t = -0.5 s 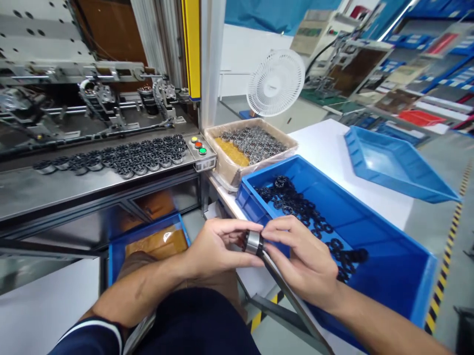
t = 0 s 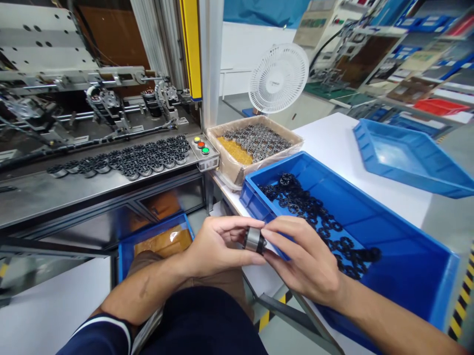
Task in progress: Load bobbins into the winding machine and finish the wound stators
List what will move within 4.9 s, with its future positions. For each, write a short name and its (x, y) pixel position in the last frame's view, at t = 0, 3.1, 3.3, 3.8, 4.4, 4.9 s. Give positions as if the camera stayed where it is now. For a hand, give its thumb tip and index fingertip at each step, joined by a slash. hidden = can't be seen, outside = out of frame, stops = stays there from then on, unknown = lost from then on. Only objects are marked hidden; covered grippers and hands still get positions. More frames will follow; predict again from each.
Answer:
left hand: (263, 268)/(266, 225) (22, 225)/(2, 212) (26, 225)/(15, 212) outside (21, 198)/(19, 196) (33, 202)/(30, 201)
right hand: (267, 247)/(263, 234) (17, 235)/outside outside outside outside outside

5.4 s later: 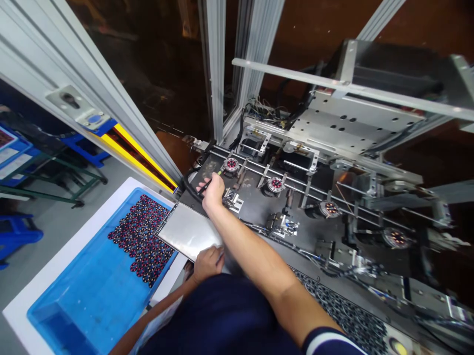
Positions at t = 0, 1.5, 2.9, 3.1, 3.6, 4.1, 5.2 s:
green and black cutting pliers: (212, 180) (261, 204) (324, 239) (325, 238) (331, 239) (413, 292) (401, 277)
right hand: (213, 174)/(211, 175) (264, 199)/(262, 198) (331, 236)/(325, 232) (334, 235)/(326, 231) (338, 239)/(331, 237) (424, 295)/(411, 282) (413, 277)/(401, 270)

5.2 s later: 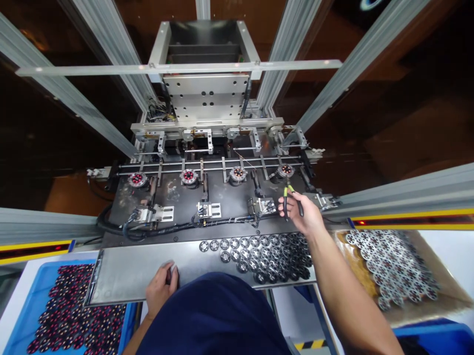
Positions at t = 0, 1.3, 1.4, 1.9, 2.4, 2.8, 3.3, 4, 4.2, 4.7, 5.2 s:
green and black cutting pliers: (290, 196) (199, 262) (192, 261) (188, 261) stops
red wound stator: (137, 178) (137, 178) (137, 178) (137, 178) (138, 179) (145, 179) (141, 179) (126, 258) (147, 263) stops
red wound stator: (189, 177) (189, 177) (189, 177) (189, 177) (188, 174) (189, 174) (188, 174) (172, 265) (161, 263) (160, 256) (160, 256)
left hand: (176, 269)/(174, 264) (184, 275)/(184, 274) (188, 277)/(188, 276) (165, 275)/(162, 270) (137, 183)/(135, 173) (142, 183)/(142, 174) (141, 176)/(142, 169) (124, 265)/(129, 263) (152, 267)/(151, 259) (164, 242)/(166, 228) (240, 179)/(242, 170)
right hand: (291, 194)/(286, 192) (190, 284)/(190, 267) (180, 284)/(188, 260) (193, 272)/(190, 260) (192, 181)/(186, 174) (191, 181)/(187, 179) (187, 181)/(188, 179) (169, 278)/(162, 277) (156, 279)/(155, 271) (258, 201)/(250, 194) (296, 178)/(286, 170)

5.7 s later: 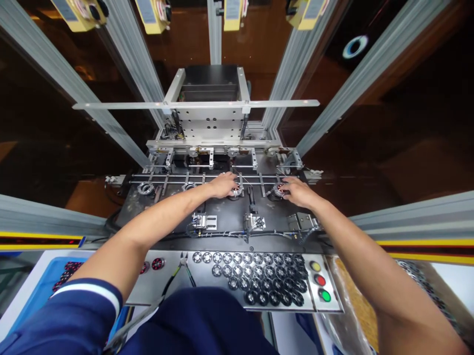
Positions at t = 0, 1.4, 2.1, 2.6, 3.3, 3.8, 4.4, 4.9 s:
copper wound stator: (236, 189) (121, 289) (133, 283) (135, 279) stops
copper wound stator: (281, 189) (278, 187) (145, 281) stops
unwound stator with black bobbin: hidden hidden hidden (211, 272) (188, 289) (100, 354) outside (118, 222)
left hand: (236, 193)/(239, 186) (128, 290)/(129, 285) (137, 287)/(134, 277) (125, 306)/(118, 292) (145, 320)/(151, 293) outside/(101, 335) outside/(119, 346) (106, 283)/(106, 267)
right hand: (284, 196)/(278, 190) (272, 185)/(279, 191) (150, 292)/(149, 282) (218, 282)/(210, 274) (187, 295)/(183, 287) outside outside (116, 231)/(120, 237)

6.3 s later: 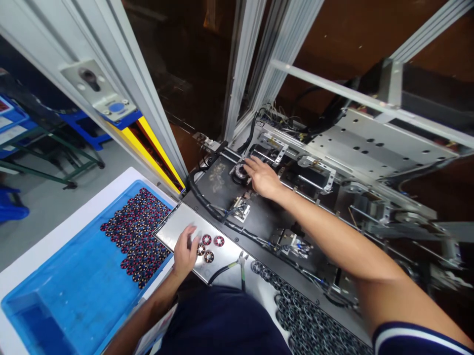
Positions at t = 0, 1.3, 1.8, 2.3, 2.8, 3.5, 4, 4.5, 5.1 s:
unwound stator with black bobbin: hidden (268, 319) outside outside outside (281, 195) (283, 198) stops
unwound stator with black bobbin: hidden hidden hidden hidden hidden hidden hidden outside (270, 326)
left hand: (196, 237)/(192, 225) (229, 310)/(229, 288) outside/(260, 331) outside/(262, 351) outside/(260, 313) (188, 238)/(180, 227) (189, 236)/(182, 226) (199, 260)/(191, 239) (230, 288)/(224, 261)
right hand: (248, 176)/(242, 170) (270, 332)/(268, 327) outside outside outside (283, 200)/(282, 202) (284, 198)/(286, 198) outside (270, 334)/(261, 324)

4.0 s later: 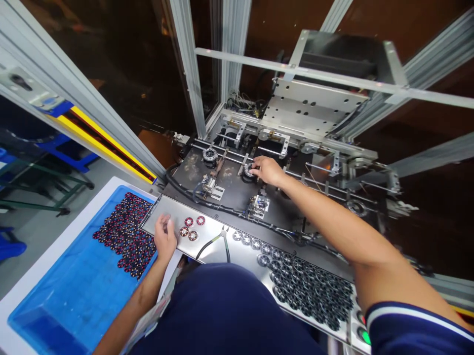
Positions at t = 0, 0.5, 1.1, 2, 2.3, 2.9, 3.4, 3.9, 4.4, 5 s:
unwound stator with black bobbin: hidden (284, 299) (256, 280) (226, 285) (226, 293) (291, 208) (301, 188) stops
left hand: (172, 220)/(165, 213) (176, 231)/(168, 217) (205, 247)/(198, 228) (215, 284)/(226, 265) (227, 304)/(232, 272) (222, 263)/(222, 242) (216, 242)/(214, 233) (218, 243)/(216, 235) (216, 247)/(213, 238) (211, 267)/(212, 260)
right hand: (249, 169)/(251, 169) (293, 295)/(286, 287) (255, 285)/(248, 281) (229, 292)/(225, 286) (240, 305)/(224, 298) (293, 214)/(285, 220) (305, 189)/(301, 195) (301, 189)/(300, 196) (315, 198)/(299, 187) (314, 204)/(294, 192)

